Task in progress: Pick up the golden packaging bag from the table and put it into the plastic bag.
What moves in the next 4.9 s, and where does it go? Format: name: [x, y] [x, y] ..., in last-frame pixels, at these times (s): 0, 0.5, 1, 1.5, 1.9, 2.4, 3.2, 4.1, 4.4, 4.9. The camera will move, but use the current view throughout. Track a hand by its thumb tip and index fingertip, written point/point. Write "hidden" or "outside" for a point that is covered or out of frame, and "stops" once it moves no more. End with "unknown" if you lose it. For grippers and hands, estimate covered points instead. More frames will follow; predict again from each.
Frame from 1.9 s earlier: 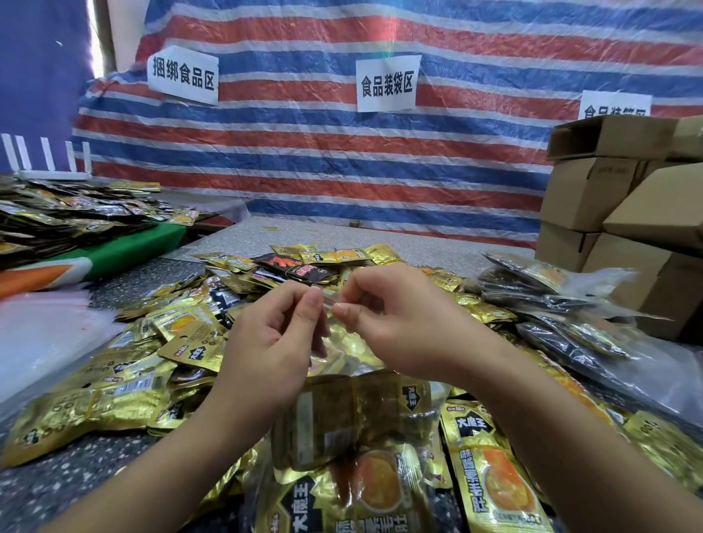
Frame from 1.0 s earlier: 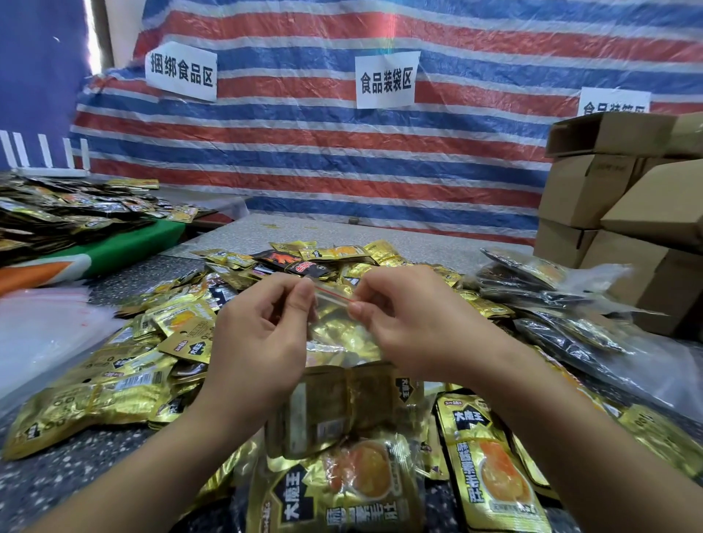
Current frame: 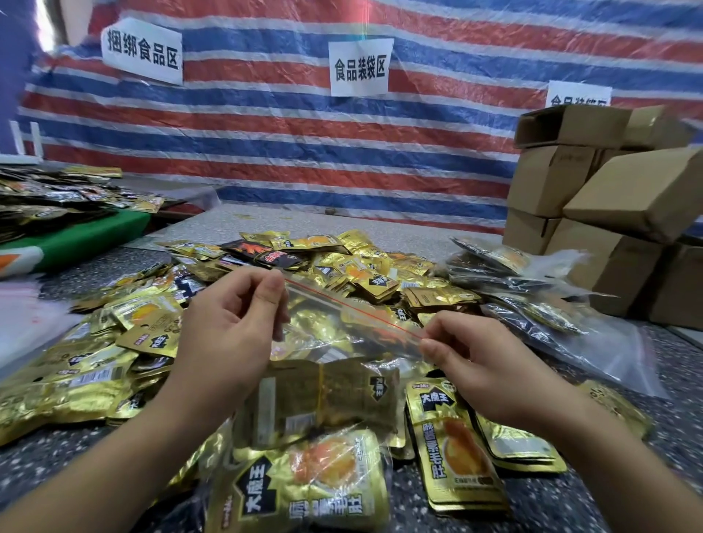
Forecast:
clear zip bag of gold packets: [313, 409] [326, 409] [325, 406] [322, 408] [313, 411] [315, 410] [365, 342] [367, 332] [368, 331] [362, 336]
left hand: [276, 273]/[289, 305] [282, 279]/[297, 303] [279, 274]/[297, 298] [289, 277]/[310, 299] [283, 270]/[305, 292] [301, 284]/[309, 309] [367, 188]/[372, 227] [375, 184]/[382, 220] [374, 194]/[383, 226] [392, 210]/[394, 236]
right hand: [417, 343]/[426, 360] [425, 336]/[429, 346] [412, 328]/[410, 345] [357, 298]/[351, 272] [285, 286]/[298, 306] [292, 294]/[303, 308] [405, 241]/[411, 256] [391, 222]/[397, 238] [406, 225]/[393, 229] [396, 233]/[388, 236]

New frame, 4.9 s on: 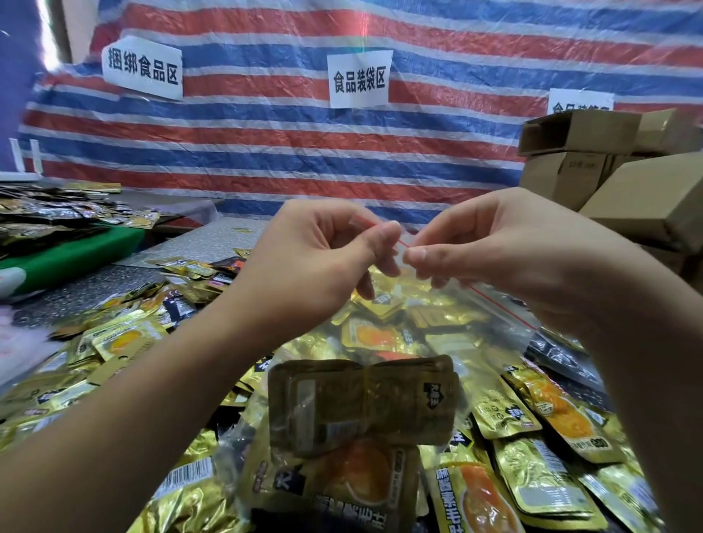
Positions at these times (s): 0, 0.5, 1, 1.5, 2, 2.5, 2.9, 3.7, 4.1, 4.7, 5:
clear zip bag of gold packets: [365, 379] [354, 376] [339, 336] [320, 321] [330, 332] [344, 337] [354, 341] [375, 362] [377, 363] [374, 360] [371, 355]
left hand: [398, 227]/[400, 257] [383, 203]/[391, 235] [321, 132]/[334, 181] [287, 116]/[304, 161] [300, 137]/[312, 183] [328, 146]/[334, 189] [350, 135]/[359, 184] [399, 157]/[403, 205] [402, 161]/[409, 209] [395, 159]/[399, 206] [386, 152]/[391, 202]
right hand: [403, 256]/[393, 258] [384, 235]/[401, 257] [413, 233]/[427, 254] [426, 238]/[441, 255] [442, 234]/[442, 246] [430, 247]/[423, 247] [419, 207]/[417, 232] [409, 211]/[419, 238] [403, 212]/[412, 242] [435, 221]/[401, 236] [421, 218]/[399, 232]

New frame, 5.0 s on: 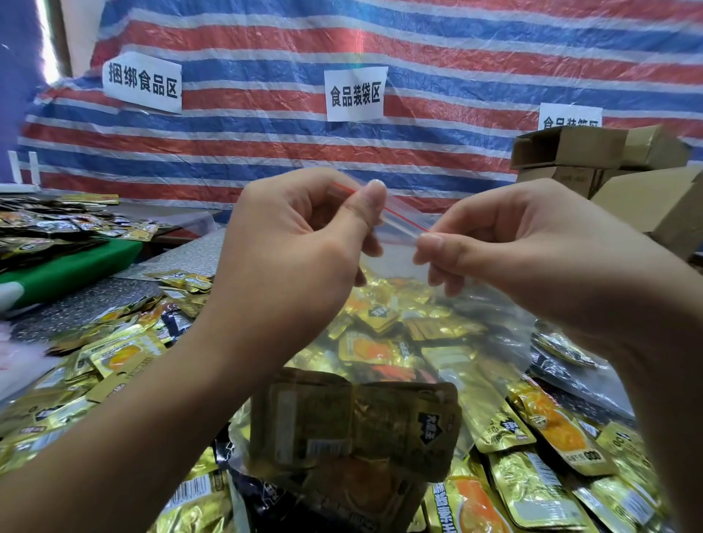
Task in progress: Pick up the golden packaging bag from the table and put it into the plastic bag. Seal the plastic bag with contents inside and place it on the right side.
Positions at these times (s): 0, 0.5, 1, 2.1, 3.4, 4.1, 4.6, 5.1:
clear zip bag of gold packets: [368, 374] [364, 373] [366, 376] [329, 365] [385, 316] [523, 279] [532, 291] [532, 291]
left hand: [382, 180]/[387, 226] [378, 187]/[381, 228] [379, 190]/[383, 232] [307, 178]/[327, 230] [321, 192]/[343, 217] [335, 216]/[347, 222] [343, 221]/[356, 231] [355, 233]/[358, 274]
right hand: [415, 244]/[394, 255] [437, 253]/[405, 254] [448, 264]/[415, 259] [417, 268]/[430, 286] [427, 257]/[404, 268] [562, 276]/[600, 266] [458, 305]/[473, 282] [431, 281]/[428, 298]

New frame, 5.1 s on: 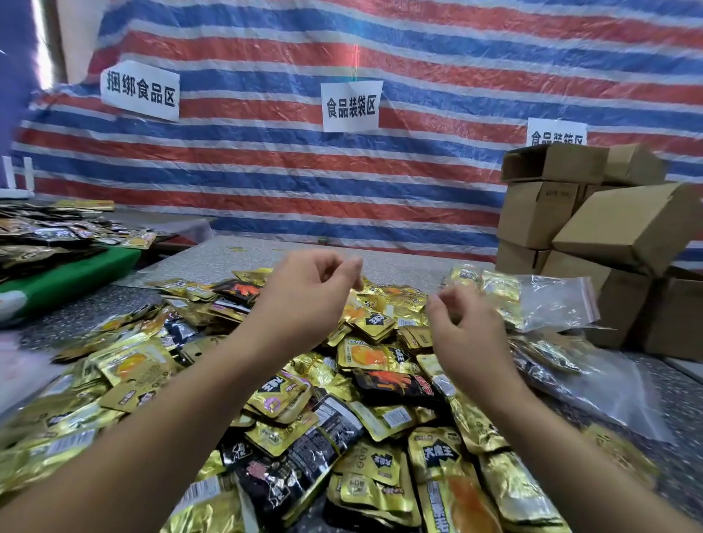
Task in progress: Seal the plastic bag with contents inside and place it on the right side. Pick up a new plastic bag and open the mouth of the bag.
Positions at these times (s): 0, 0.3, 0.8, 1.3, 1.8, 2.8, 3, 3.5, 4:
clear zip bag with red seal: hidden hidden hidden outside outside [333, 398] [335, 400] [519, 323] [440, 371]
left hand: [355, 251]/[358, 290] [366, 293]/[342, 347] [47, 323]/[16, 331] outside outside [384, 412]/[398, 370] [400, 431]/[424, 387] [386, 399]/[384, 399] [378, 428]/[360, 438]
right hand: [426, 296]/[423, 312] [419, 317]/[437, 388] [379, 371]/[402, 447] [368, 390]/[395, 456] [366, 392]/[392, 454] [417, 349]/[386, 402] [404, 366]/[394, 412] [427, 348]/[412, 358] [364, 404]/[356, 415]

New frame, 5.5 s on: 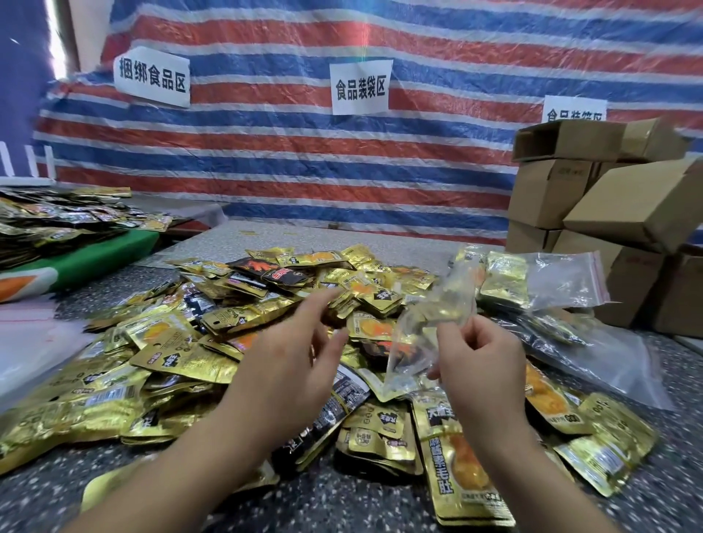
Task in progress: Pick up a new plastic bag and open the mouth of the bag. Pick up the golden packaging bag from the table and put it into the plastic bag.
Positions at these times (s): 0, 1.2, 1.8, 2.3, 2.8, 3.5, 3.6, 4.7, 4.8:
clear zip bag with red seal: [434, 324] [360, 421] [340, 432] [347, 445] [352, 458] [338, 434] [331, 433] [351, 402] [351, 405]
black and red snack packet bundle: [390, 353] [390, 353] [430, 321] [465, 294] [396, 330] [405, 343] [397, 359] [340, 471] [337, 479]
left hand: [353, 329]/[354, 297] [328, 311]/[294, 359] [331, 327]/[294, 363] [336, 337]/[296, 370] [345, 343]/[303, 376] [336, 319]/[347, 335] [334, 321]/[353, 343] [325, 298]/[342, 317] [320, 299]/[336, 315]
right hand: [441, 331]/[453, 359] [445, 323]/[431, 324] [387, 373]/[386, 343] [500, 280]/[468, 292] [409, 324]/[400, 300] [405, 328]/[398, 325] [392, 347]/[387, 346] [413, 324]/[404, 313] [453, 283]/[422, 292]

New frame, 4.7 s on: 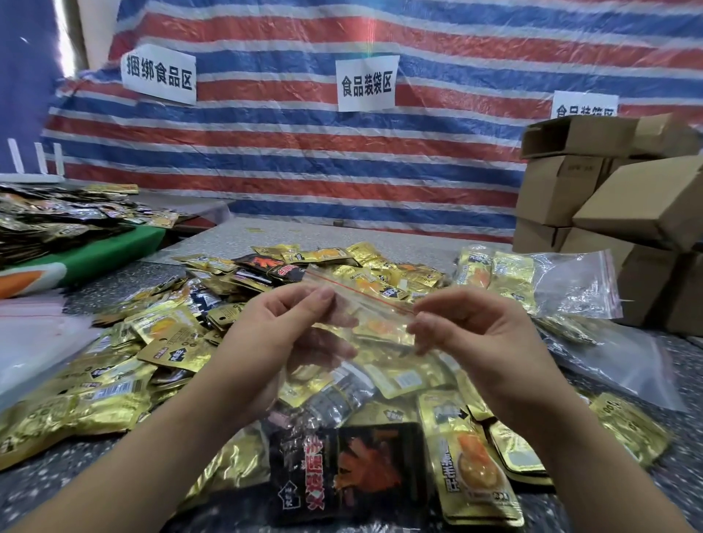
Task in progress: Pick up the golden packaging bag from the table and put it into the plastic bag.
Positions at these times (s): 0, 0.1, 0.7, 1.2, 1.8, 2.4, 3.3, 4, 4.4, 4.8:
clear zip bag with red seal: [357, 401] [356, 404] [349, 406] [351, 410] [348, 411] [353, 414] [348, 417] [344, 419] [338, 423] [339, 430]
black and red snack packet bundle: [347, 473] [344, 479] [330, 482] [334, 488] [330, 489] [334, 491] [335, 491] [331, 492] [331, 494] [327, 498]
gold snack packet bundle: hidden hidden [470, 359] [485, 367] [453, 309] [459, 282] [427, 297] [431, 294] [400, 338] [389, 374]
left hand: [331, 296]/[348, 315] [326, 296]/[342, 312] [330, 303]/[342, 319] [333, 306]/[352, 324] [335, 307]/[350, 323] [338, 315]/[347, 328] [340, 311]/[348, 322] [339, 309]/[347, 323] [333, 305]/[352, 325] [343, 309]/[365, 313]
right hand: [421, 323]/[411, 311] [461, 281]/[430, 290] [399, 402]/[375, 348] [401, 360]/[385, 353] [468, 314]/[443, 313] [475, 281]/[455, 271] [443, 302]/[427, 278] [443, 301]/[430, 278] [406, 335]/[396, 312] [394, 368]/[373, 363]

